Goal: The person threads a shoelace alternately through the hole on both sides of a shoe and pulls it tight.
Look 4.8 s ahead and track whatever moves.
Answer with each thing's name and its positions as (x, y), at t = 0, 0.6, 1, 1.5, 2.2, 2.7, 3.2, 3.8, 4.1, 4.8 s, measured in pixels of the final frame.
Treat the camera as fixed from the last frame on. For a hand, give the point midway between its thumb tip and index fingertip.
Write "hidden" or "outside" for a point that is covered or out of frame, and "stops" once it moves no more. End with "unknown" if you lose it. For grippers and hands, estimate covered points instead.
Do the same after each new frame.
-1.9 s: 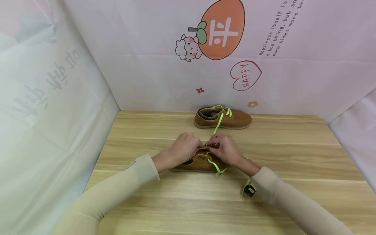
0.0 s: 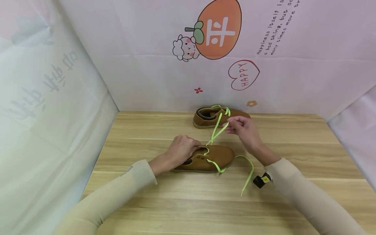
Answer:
left hand: (205, 146) (204, 146) (204, 145) (204, 145) (204, 145) (204, 146) (204, 145) (201, 142) (199, 142) (204, 157)
right hand: (232, 121) (249, 114) (262, 109) (277, 107) (278, 108) (274, 111) (284, 110) (273, 111) (255, 121) (231, 149)

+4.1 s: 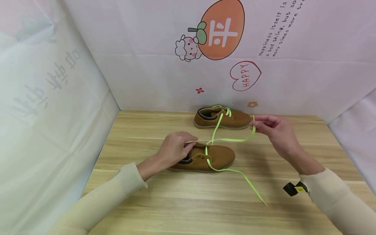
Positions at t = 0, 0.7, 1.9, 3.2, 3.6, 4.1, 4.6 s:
left hand: (200, 142) (205, 157) (203, 157) (203, 158) (203, 160) stops
right hand: (256, 122) (231, 149) (213, 164) (208, 159) (207, 160) stops

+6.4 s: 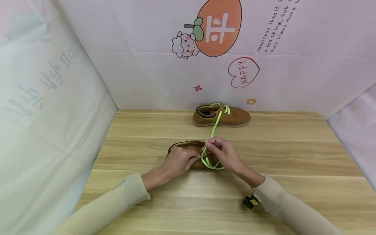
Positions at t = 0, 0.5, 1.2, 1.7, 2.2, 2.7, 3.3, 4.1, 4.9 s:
neon green shoelace: (206, 159) (206, 156) (206, 153) (206, 152) (207, 152) (207, 157) stops
right hand: (209, 147) (221, 133) (230, 120) (235, 113) (239, 113) (229, 166) (207, 206) (201, 212) (212, 205)

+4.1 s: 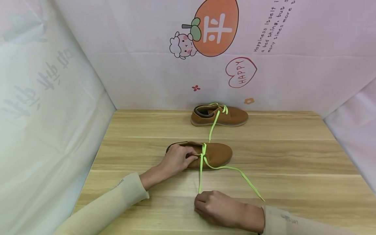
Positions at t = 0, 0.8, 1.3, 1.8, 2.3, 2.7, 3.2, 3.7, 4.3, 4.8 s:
left hand: (201, 157) (201, 157) (201, 154) (198, 141) (200, 143) (202, 143) (203, 143) (202, 143) (200, 146) (198, 148)
right hand: (200, 211) (211, 204) (243, 186) (252, 189) (253, 196) (248, 196) (244, 186) (239, 174) (227, 153) (217, 140)

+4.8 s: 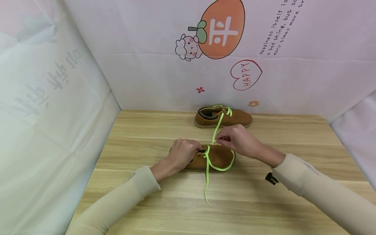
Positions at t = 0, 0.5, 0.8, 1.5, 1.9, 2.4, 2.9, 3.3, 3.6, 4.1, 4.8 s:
left hand: (201, 149) (202, 149) (203, 149) (204, 147) (204, 145) (204, 144) stops
right hand: (220, 142) (215, 142) (214, 142) (210, 145) (207, 145) (208, 143) (208, 143) (207, 145) (206, 146) (205, 145) (209, 132)

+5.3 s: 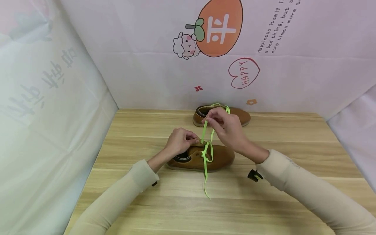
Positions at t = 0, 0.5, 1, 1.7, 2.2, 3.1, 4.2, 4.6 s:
left hand: (202, 141) (203, 142) (202, 142) (202, 141) (203, 142) (198, 152) (198, 159) (198, 159)
right hand: (211, 119) (210, 114) (212, 109) (210, 116) (214, 120) (215, 132) (209, 144) (207, 149)

